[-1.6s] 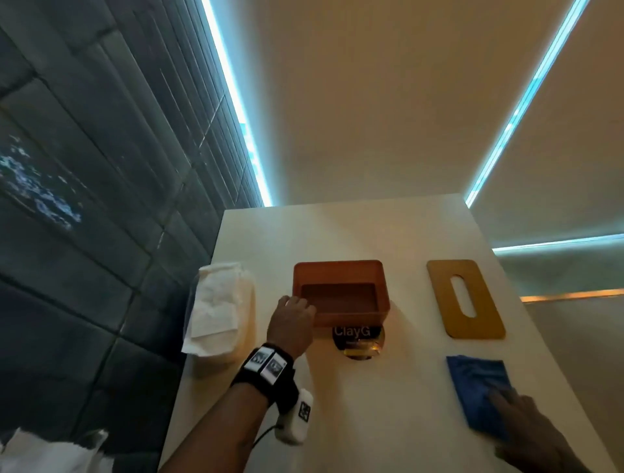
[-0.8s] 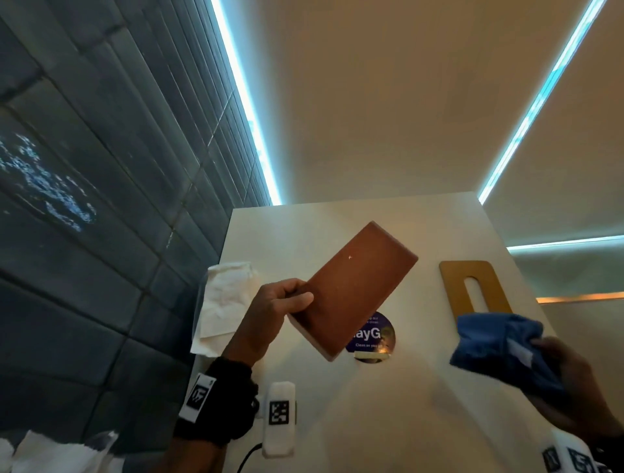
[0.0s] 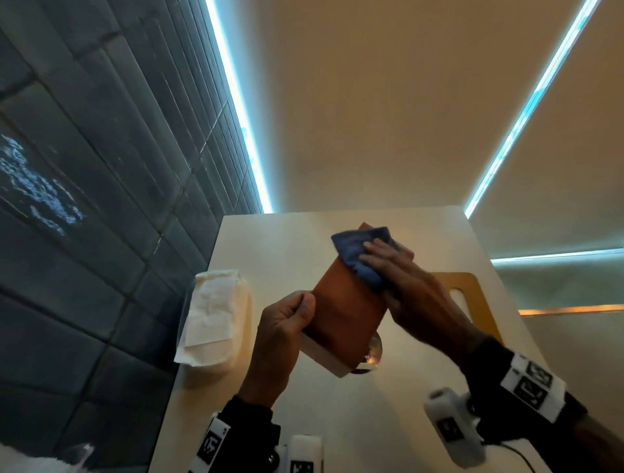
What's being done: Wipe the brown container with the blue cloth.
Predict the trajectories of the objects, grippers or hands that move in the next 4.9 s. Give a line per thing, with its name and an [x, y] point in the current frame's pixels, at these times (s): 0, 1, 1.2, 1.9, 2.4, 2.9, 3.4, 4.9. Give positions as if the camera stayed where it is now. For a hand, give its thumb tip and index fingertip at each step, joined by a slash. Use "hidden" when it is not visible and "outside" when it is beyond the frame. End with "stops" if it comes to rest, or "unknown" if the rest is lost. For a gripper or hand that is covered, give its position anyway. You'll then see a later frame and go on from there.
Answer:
brown rectangular container: [349, 302] [333, 296] [329, 294] [327, 275] [324, 253] [337, 281] [318, 309] [306, 312]
blue cloth: [363, 254] [330, 258] [337, 245] [306, 295] [309, 286] [380, 222] [364, 250] [288, 235]
left hand: [312, 295]/[320, 313] [289, 288]/[308, 297] [292, 291]/[310, 299] [279, 295]/[299, 289] [277, 293]/[297, 289] [305, 310]/[311, 298] [330, 289]/[329, 268] [313, 301]/[311, 267]
right hand: [377, 282]/[363, 256] [338, 299]/[320, 280] [356, 270]/[336, 253] [320, 342]/[292, 329] [321, 326]/[300, 308] [397, 230]/[383, 203] [380, 250]/[366, 232] [312, 252]/[288, 245]

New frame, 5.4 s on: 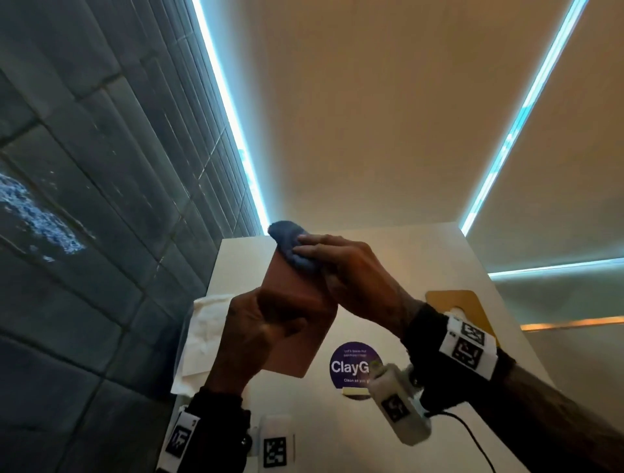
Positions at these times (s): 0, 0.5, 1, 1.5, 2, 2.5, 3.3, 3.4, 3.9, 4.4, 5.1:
brown rectangular container: [297, 307] [279, 321] [292, 312] [305, 339] [310, 287] [300, 301] [285, 314] [291, 303] [279, 302] [288, 269] [298, 308]
blue cloth: [292, 243] [285, 268] [330, 263] [319, 280] [404, 229] [283, 258] [256, 269] [293, 231] [281, 257] [249, 303] [342, 250]
left hand: [302, 316]/[293, 295] [291, 319]/[296, 300] [304, 340]/[295, 315] [312, 326]/[308, 294] [306, 363]/[304, 335] [297, 347]/[301, 331] [293, 350]/[291, 321] [298, 357]/[295, 325] [293, 343]/[278, 312] [281, 338]/[273, 323] [284, 312]/[296, 316]
right hand: [324, 264]/[296, 254] [300, 301]/[277, 284] [344, 264]/[318, 244] [348, 288]/[323, 268] [415, 225]/[402, 208] [303, 289]/[284, 276] [276, 299]/[263, 286] [310, 240]/[293, 237] [298, 282]/[278, 280] [284, 332]/[257, 329] [355, 261]/[338, 240]

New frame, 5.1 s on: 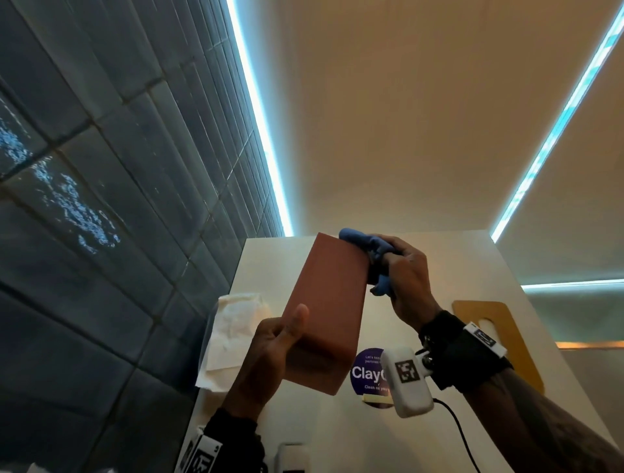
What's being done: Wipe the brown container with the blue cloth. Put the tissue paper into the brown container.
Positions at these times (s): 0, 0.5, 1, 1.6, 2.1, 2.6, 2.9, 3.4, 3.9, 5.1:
brown rectangular container: [328, 310] [330, 353] [334, 298] [322, 264] [320, 306] [314, 340] [323, 317] [320, 335] [324, 314] [352, 318]
blue cloth: [371, 254] [350, 275] [364, 242] [281, 289] [310, 247] [316, 272] [326, 256] [339, 283] [524, 431] [536, 439]
left hand: [315, 313]/[324, 318] [339, 318]/[329, 293] [333, 338]/[340, 321] [324, 322]/[310, 288] [338, 331]/[333, 312] [325, 320]/[322, 301] [337, 326]/[331, 303] [346, 326]/[353, 309] [370, 346]/[381, 341] [302, 325]/[308, 315]
right hand: [384, 266]/[367, 243] [368, 274]/[348, 257] [382, 252]/[354, 227] [319, 322]/[292, 317] [333, 261]/[307, 253] [347, 300]/[321, 294] [360, 272]/[329, 258] [364, 313]/[334, 295] [514, 438]/[490, 428] [404, 322]/[394, 327]

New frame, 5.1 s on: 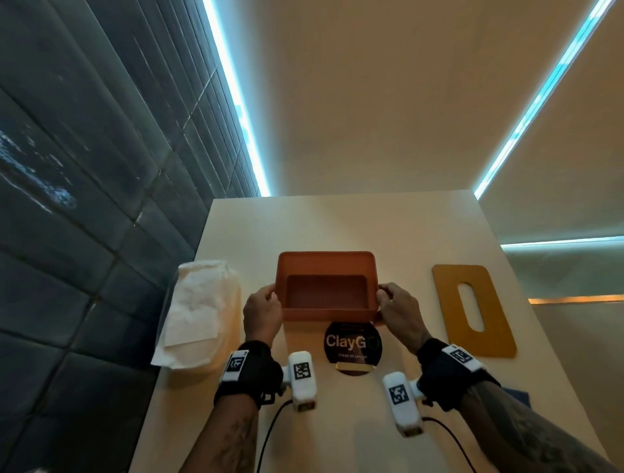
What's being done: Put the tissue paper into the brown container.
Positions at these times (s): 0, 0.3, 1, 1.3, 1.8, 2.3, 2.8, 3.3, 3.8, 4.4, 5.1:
stack of white tissue paper: [196, 313] [196, 313] [196, 313] [188, 304] [188, 306] [185, 309] [201, 295] [275, 271] [312, 265] [330, 274] [326, 280]
left hand: [271, 295]/[278, 283] [279, 293]/[283, 280] [189, 336]/[187, 317] [190, 336]/[187, 317] [175, 307]/[171, 306] [180, 299]/[198, 311] [178, 279]/[187, 273] [222, 256]/[243, 252] [279, 257]/[281, 254] [296, 272]/[290, 271] [298, 277]/[299, 272]
right hand: [382, 289]/[371, 294] [386, 285]/[378, 288] [220, 326]/[221, 331] [197, 316]/[213, 317] [196, 305]/[202, 307] [183, 319]/[187, 319] [234, 290]/[229, 290] [310, 267]/[309, 258] [339, 262]/[341, 253] [357, 262]/[369, 257] [344, 285]/[349, 284]

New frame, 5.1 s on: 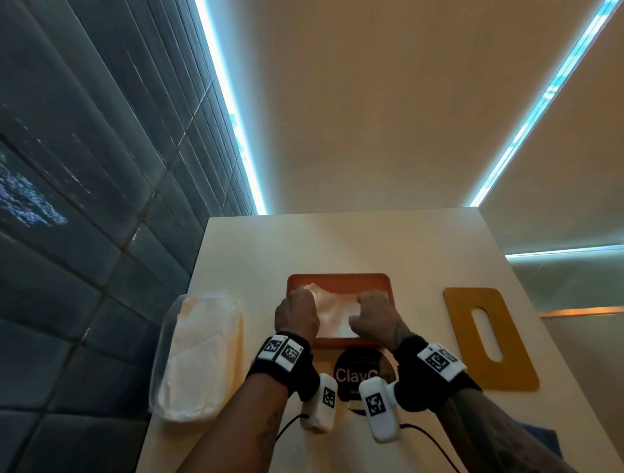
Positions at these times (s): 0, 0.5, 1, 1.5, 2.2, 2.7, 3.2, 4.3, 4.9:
stack of white tissue paper: [200, 357] [200, 357] [200, 357] [200, 357] [193, 349] [193, 348] [190, 344] [203, 363] [281, 317]
left hand: [305, 308]/[306, 302] [314, 315]/[307, 303] [312, 312]/[314, 316] [200, 352]/[197, 337] [198, 383]/[187, 366] [194, 363]/[171, 349] [187, 352]/[182, 354] [181, 318]/[198, 318] [249, 303]/[248, 296]
right hand: [356, 316]/[360, 314] [355, 324]/[362, 312] [359, 318]/[364, 311] [228, 358]/[226, 348] [205, 373]/[218, 369] [209, 359]/[212, 357] [188, 351]/[188, 349] [218, 390]/[213, 370] [315, 303]/[306, 291]

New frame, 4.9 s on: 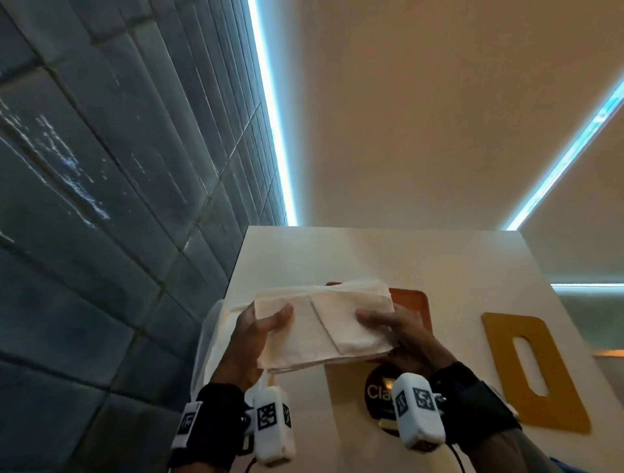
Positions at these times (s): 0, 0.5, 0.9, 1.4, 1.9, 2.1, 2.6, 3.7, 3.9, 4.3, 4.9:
stack of white tissue paper: [325, 325] [347, 316] [362, 315] [374, 315] [376, 321] [375, 321] [373, 324] stops
stack of white tissue paper: [219, 343] [219, 343] [219, 343] [219, 343] [219, 343] [219, 343] [219, 343] [219, 343] [189, 349] [195, 340] [192, 336]
left hand: [294, 309]/[291, 302] [320, 304]/[322, 302] [326, 307]/[327, 310] [333, 307]/[319, 287] [342, 316]/[338, 289] [347, 320]/[339, 288] [357, 339]/[348, 326] [234, 380]/[224, 362] [235, 380]/[224, 361] [236, 356]/[220, 347] [232, 332]/[237, 345]
right hand: [356, 315]/[346, 302] [388, 293]/[373, 299] [391, 302]/[395, 294] [403, 308]/[413, 306] [404, 312]/[416, 303] [392, 320]/[400, 309] [389, 340]/[396, 321] [246, 374]/[252, 369] [251, 367]/[259, 364] [250, 357]/[252, 357] [231, 353]/[230, 349]

